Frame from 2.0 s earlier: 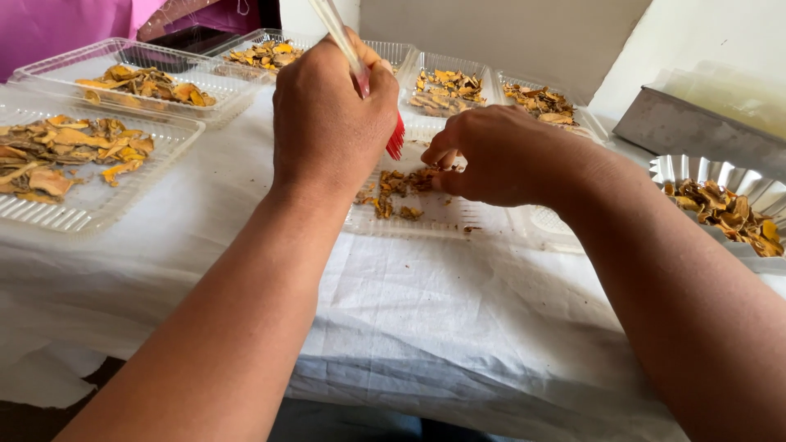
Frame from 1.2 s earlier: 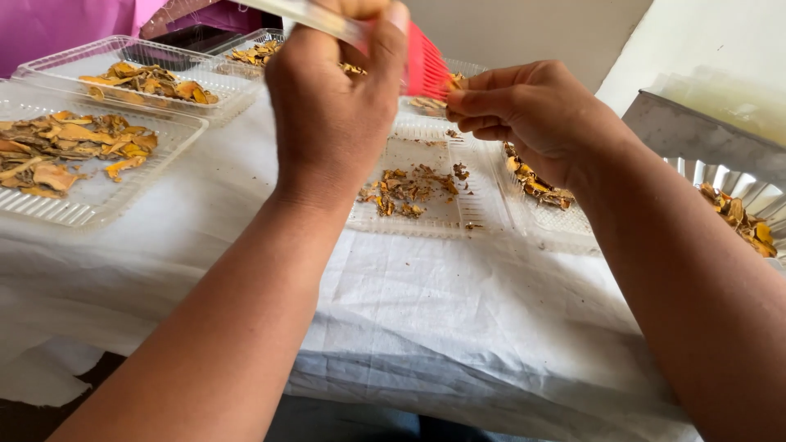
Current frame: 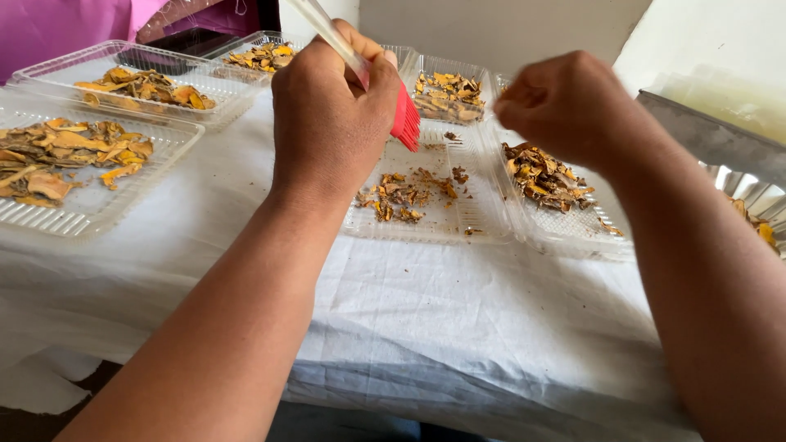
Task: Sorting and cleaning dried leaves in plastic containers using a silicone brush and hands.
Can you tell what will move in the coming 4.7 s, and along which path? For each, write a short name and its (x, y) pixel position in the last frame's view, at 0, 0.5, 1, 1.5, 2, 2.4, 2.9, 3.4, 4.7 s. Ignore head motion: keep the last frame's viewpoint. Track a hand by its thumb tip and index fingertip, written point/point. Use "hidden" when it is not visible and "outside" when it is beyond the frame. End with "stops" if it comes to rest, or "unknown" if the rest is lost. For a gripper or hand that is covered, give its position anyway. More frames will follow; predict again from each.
red silicone brush with clear handle: (366, 76) (340, 53) (335, 51) (340, 54) (338, 54) (342, 56) (346, 56) (380, 69) (350, 84)
dried leaf piece: hidden hidden hidden hidden hidden hidden (423, 191) (448, 80) hidden
left hand: (381, 60)/(382, 76) (360, 38)/(362, 55) (355, 35)/(363, 50) (356, 39)/(364, 52) (355, 41)/(366, 53) (361, 39)/(363, 54) (368, 45)/(369, 62) (375, 29)/(380, 46) (358, 75)/(362, 85)
right hand: (503, 110)/(503, 116) (390, 203)/(387, 202) (392, 197)/(359, 195) (474, 159)/(448, 165) (456, 152)/(434, 153) (429, 189)/(424, 181) (445, 188)/(417, 195) (464, 92)/(462, 82) (473, 115)/(454, 123)

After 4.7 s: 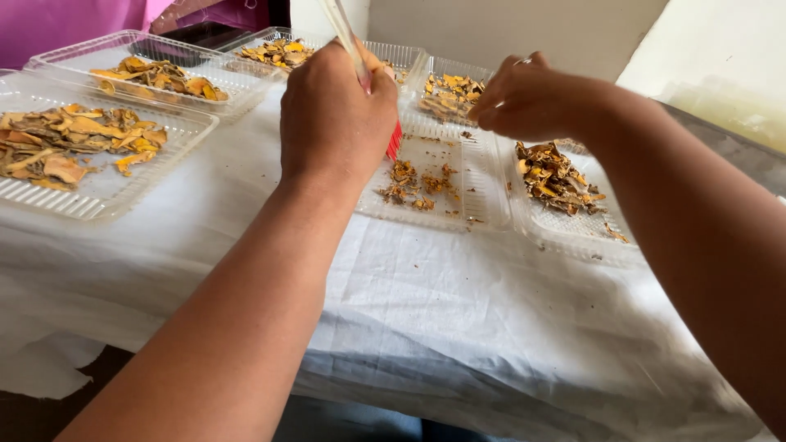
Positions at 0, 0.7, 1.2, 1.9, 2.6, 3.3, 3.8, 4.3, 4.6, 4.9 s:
red silicone brush with clear handle: (366, 81) (362, 75) (358, 71) (349, 63) (354, 65) (354, 66) (354, 66) (392, 57) (392, 59) (386, 60)
pile of dried leaf crumbs: (416, 184) (416, 184) (412, 171) (408, 173) (413, 191) (444, 192) (421, 192) (441, 181) stops
dried leaf piece: hidden hidden hidden hidden hidden hidden (439, 193) (459, 94) (470, 85) (542, 109)
left hand: (374, 72)/(378, 82) (368, 55)/(377, 80) (366, 60)/(376, 76) (362, 41)/(362, 61) (363, 50)/(368, 69) (362, 54)/(372, 73) (363, 55)/(373, 74) (385, 12)/(389, 50) (417, 34)/(415, 57) (409, 50)/(406, 69)
right hand: (485, 116)/(465, 124) (419, 208)/(417, 155) (390, 196)/(407, 179) (436, 173)/(391, 177) (436, 183)/(436, 192) (482, 186)/(443, 173) (459, 184)/(433, 198) (471, 97)/(470, 89) (482, 87)/(476, 79) (550, 116)/(544, 104)

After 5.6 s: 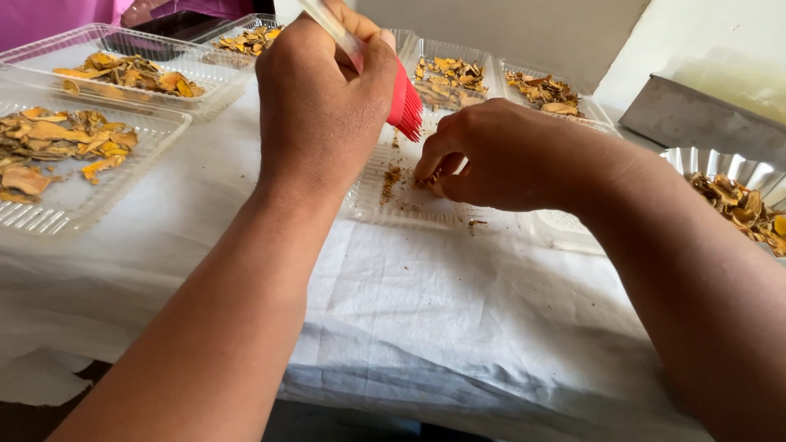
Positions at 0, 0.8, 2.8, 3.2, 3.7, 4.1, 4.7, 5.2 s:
red silicone brush with clear handle: (359, 56) (358, 30) (406, 76) (412, 79) (418, 65) (423, 95) (441, 97) (403, 95)
pile of dried leaf crumbs: (415, 182) (415, 169) (415, 169) (415, 169) (415, 169) (415, 169) (409, 162) (410, 175)
dried leaf piece: (429, 182) (452, 77) hidden hidden hidden hidden hidden hidden
left hand: (376, 40)/(379, 64) (393, 2)/(400, 43) (404, 34)/(384, 53) (425, 58)/(420, 60) (436, 40)/(429, 51) (446, 87)/(436, 90) (478, 93)/(470, 95) (431, 86)/(422, 93)
right hand: (454, 180)/(418, 191) (466, 69)/(460, 64) (421, 239)/(433, 195) (417, 242)/(425, 198) (420, 239)/(426, 197) (419, 236)/(423, 195) (427, 243)/(427, 191) (445, 213)/(459, 181)

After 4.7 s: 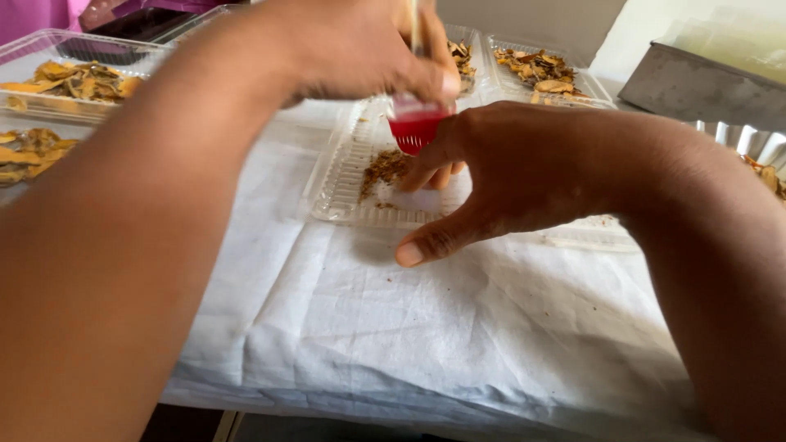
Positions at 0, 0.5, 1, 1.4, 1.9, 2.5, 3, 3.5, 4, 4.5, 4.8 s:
red silicone brush with clear handle: (418, 93) (373, 95) (373, 87) (396, 74) (409, 80) (367, 144) (422, 115) (361, 87) (331, 100) (324, 100) (348, 52)
pile of dried leaf crumbs: (384, 169) (385, 186) (388, 196) (420, 200) (407, 212) (409, 211) (441, 211) (426, 221) (414, 229) (408, 221) (423, 211)
dried leaf piece: hidden hidden hidden hidden hidden hidden hidden hidden hidden (417, 210) (446, 68)
left hand: (457, 85)/(449, 89) (402, 84)/(395, 91) (396, 71)/(356, 114) (416, 40)/(373, 76) (445, 93)/(444, 111) (364, 85)/(338, 104) (424, 114)/(390, 114) (336, 27)/(314, 50) (341, 76)/(312, 124) (337, 84)/(334, 116) (355, 30)/(338, 99)
right hand: (405, 263)/(409, 197) (424, 228)/(442, 185) (427, 250)/(443, 168) (427, 243)/(442, 113) (423, 241)/(426, 114) (462, 215)/(441, 189) (471, 210)/(449, 199) (420, 221)/(417, 208) (451, 213)/(422, 233) (445, 203)/(428, 199) (452, 88)/(487, 67)

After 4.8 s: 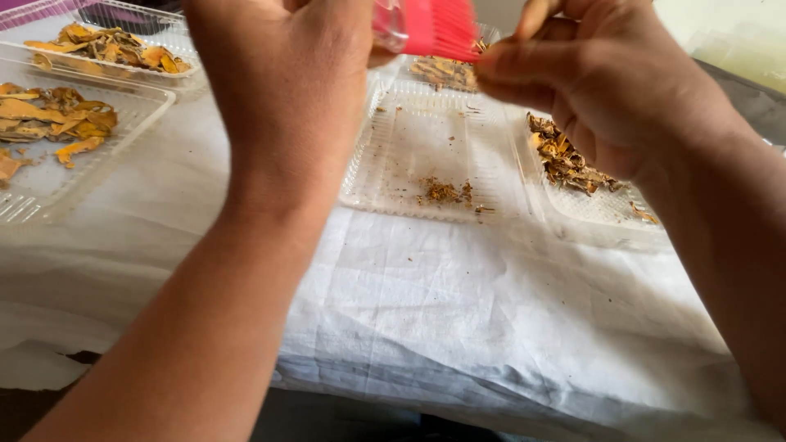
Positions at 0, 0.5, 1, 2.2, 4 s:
red silicone brush with clear handle: (391, 22) (380, 30) (427, 52) (466, 119) (416, 41)
pile of dried leaf crumbs: (446, 192) (446, 192) (446, 192) (462, 197) (458, 207)
dried leaf piece: (480, 52) (549, 25) hidden hidden hidden
left hand: (399, 0)/(376, 70) outside/(349, 40) (419, 10)/(415, 20) (474, 37)/(458, 46) outside/(376, 50)
right hand: (484, 72)/(522, 52) (568, 27)/(585, 4) (541, 128)/(535, 108) (498, 201)/(480, 168) (496, 56)/(490, 52)

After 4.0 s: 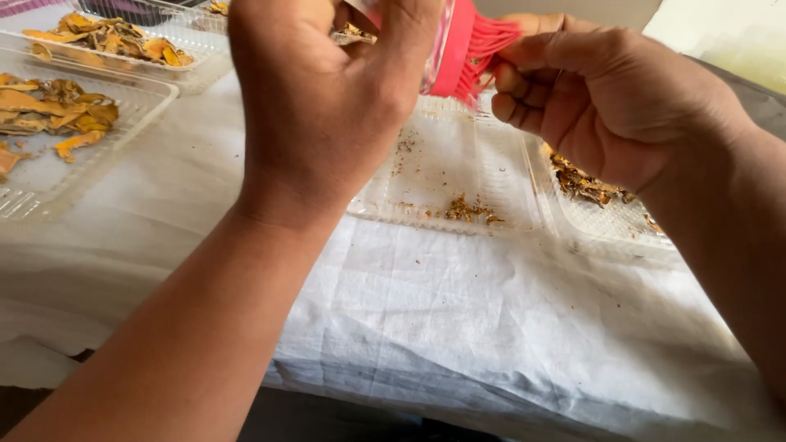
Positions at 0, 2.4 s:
red silicone brush with clear handle: (430, 39) (108, 8)
left hand: outside/(388, 48) (115, 59)/(149, 10)
right hand: (506, 55)/(500, 51) (532, 137)/(526, 145)

